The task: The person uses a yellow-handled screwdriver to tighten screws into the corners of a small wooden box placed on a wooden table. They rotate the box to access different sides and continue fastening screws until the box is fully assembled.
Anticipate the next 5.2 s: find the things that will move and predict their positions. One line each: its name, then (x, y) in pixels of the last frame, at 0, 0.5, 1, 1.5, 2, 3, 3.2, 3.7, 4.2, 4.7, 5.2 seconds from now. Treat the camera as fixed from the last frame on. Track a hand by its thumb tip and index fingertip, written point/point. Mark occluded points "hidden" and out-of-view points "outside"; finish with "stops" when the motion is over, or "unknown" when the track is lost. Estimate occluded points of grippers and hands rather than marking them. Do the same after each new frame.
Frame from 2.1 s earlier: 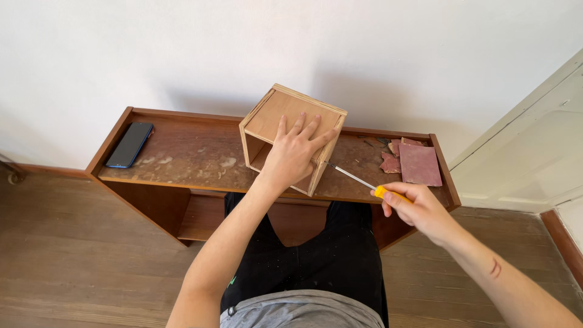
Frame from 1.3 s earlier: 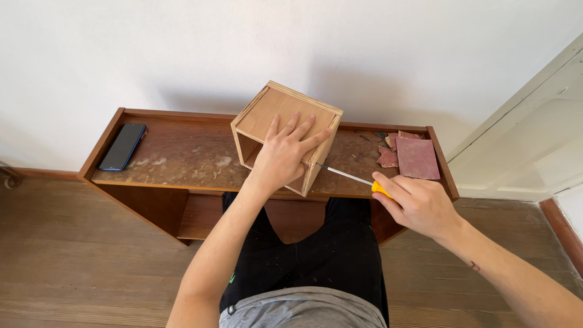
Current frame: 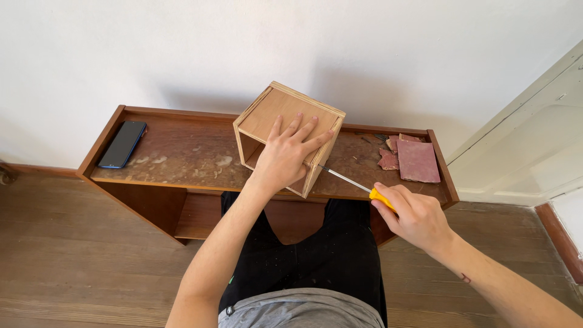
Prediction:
right hand: (377, 201)/(376, 189) (380, 196)/(370, 203) (384, 197)/(365, 201) (381, 198)/(367, 207) (380, 196)/(368, 200) (376, 202)/(369, 196) (377, 200)/(363, 207) stops

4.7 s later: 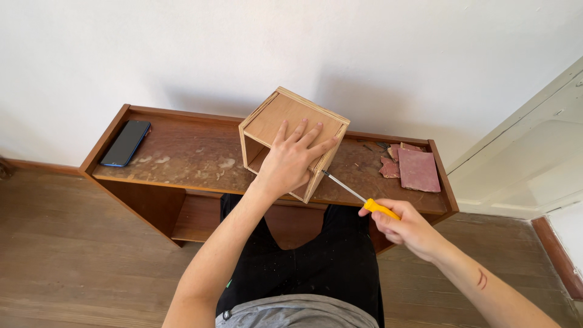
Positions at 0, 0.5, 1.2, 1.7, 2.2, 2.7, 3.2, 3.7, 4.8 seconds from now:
right hand: (374, 208)/(361, 215) (378, 203)/(363, 216) (371, 219)/(368, 203) (374, 209)/(364, 215) (370, 213)/(360, 211) (378, 208)/(374, 194) (372, 213)/(371, 198) (367, 210)/(359, 216) (371, 202)/(357, 209)

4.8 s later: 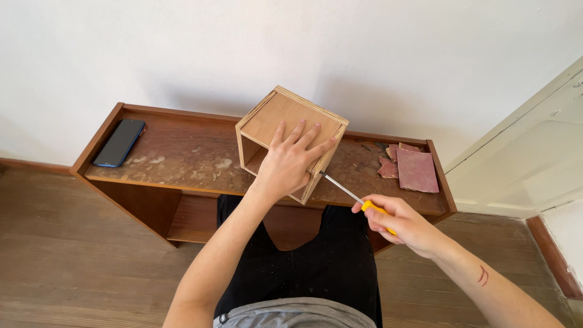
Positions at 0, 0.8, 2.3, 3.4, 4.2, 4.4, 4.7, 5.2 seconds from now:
yellow-handled screwdriver: (364, 204) (365, 203) (365, 201) (415, 174) (421, 173) stops
small dark screw: hidden hidden hidden hidden hidden hidden (350, 150) (336, 152)
right hand: (369, 203)/(355, 211) (364, 221)/(360, 200) (365, 209)/(365, 203) (403, 181)/(407, 176) (364, 148)/(365, 145) (362, 150)/(363, 151) (353, 152)/(352, 146) (340, 152)/(340, 148)

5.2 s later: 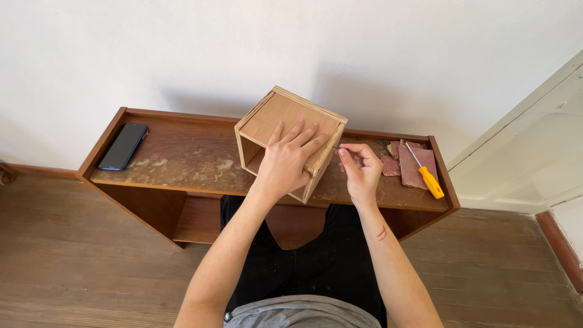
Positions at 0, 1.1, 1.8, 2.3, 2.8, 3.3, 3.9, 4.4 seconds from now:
yellow-handled screwdriver: (422, 169) (422, 169) (422, 169) (422, 169) (425, 166) (389, 194) (381, 193) (382, 192)
left hand: (298, 169)/(327, 135) (298, 170)/(328, 137) (297, 169)/(329, 137) (298, 170)/(330, 138) (297, 172)/(331, 147) stops
right hand: (341, 149)/(341, 144) (338, 145)/(334, 163) (342, 147)/(334, 162) (351, 153)/(344, 159) (424, 181)/(434, 175) (390, 203)/(393, 194) (385, 202)/(389, 193) (384, 208)/(390, 196)

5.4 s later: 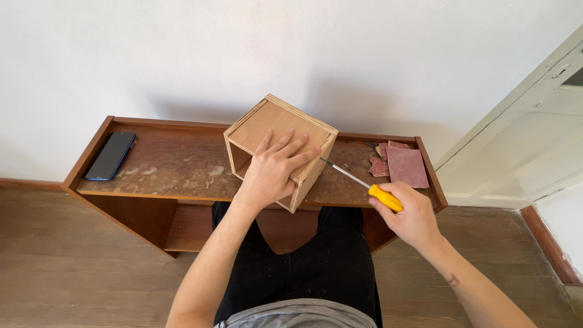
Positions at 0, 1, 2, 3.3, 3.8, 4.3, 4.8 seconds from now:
yellow-handled screwdriver: (372, 189) (369, 189) (368, 190) (365, 193) (364, 194) (357, 186) (358, 186)
small dark screw: (326, 161) (326, 160) (324, 162) (323, 162) (322, 163) (314, 160) (315, 159)
left hand: (285, 177)/(318, 152) (285, 178)/(318, 152) (285, 177)/(318, 153) (282, 175)/(316, 153) (280, 175)/(314, 154) (274, 173)/(308, 152) (274, 175)/(306, 151)
right hand: (370, 209)/(377, 193) (373, 200)/(368, 194) (374, 195)/(362, 198) (369, 205)/(368, 187) (367, 207)/(371, 199) (361, 198)/(365, 189) (360, 202)/(364, 186)

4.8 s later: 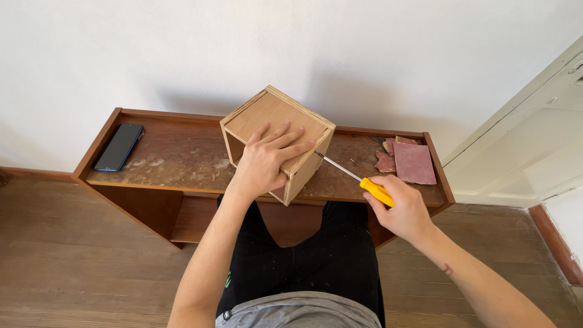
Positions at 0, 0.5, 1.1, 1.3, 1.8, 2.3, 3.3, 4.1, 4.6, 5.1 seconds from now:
left hand: (278, 169)/(311, 146) (280, 167)/(310, 143) (286, 166)/(309, 141) (286, 165)/(310, 139) (287, 165)/(310, 140) (286, 166)/(310, 140) (289, 160)/(309, 140) stops
right hand: (364, 198)/(368, 182) (367, 193)/(362, 192) (367, 198)/(360, 198) (367, 197)/(368, 180) (362, 203)/(357, 197) (369, 197)/(369, 185) (368, 193)/(371, 181) (367, 191)/(363, 183) (360, 196)/(366, 189) (373, 188)/(372, 176)

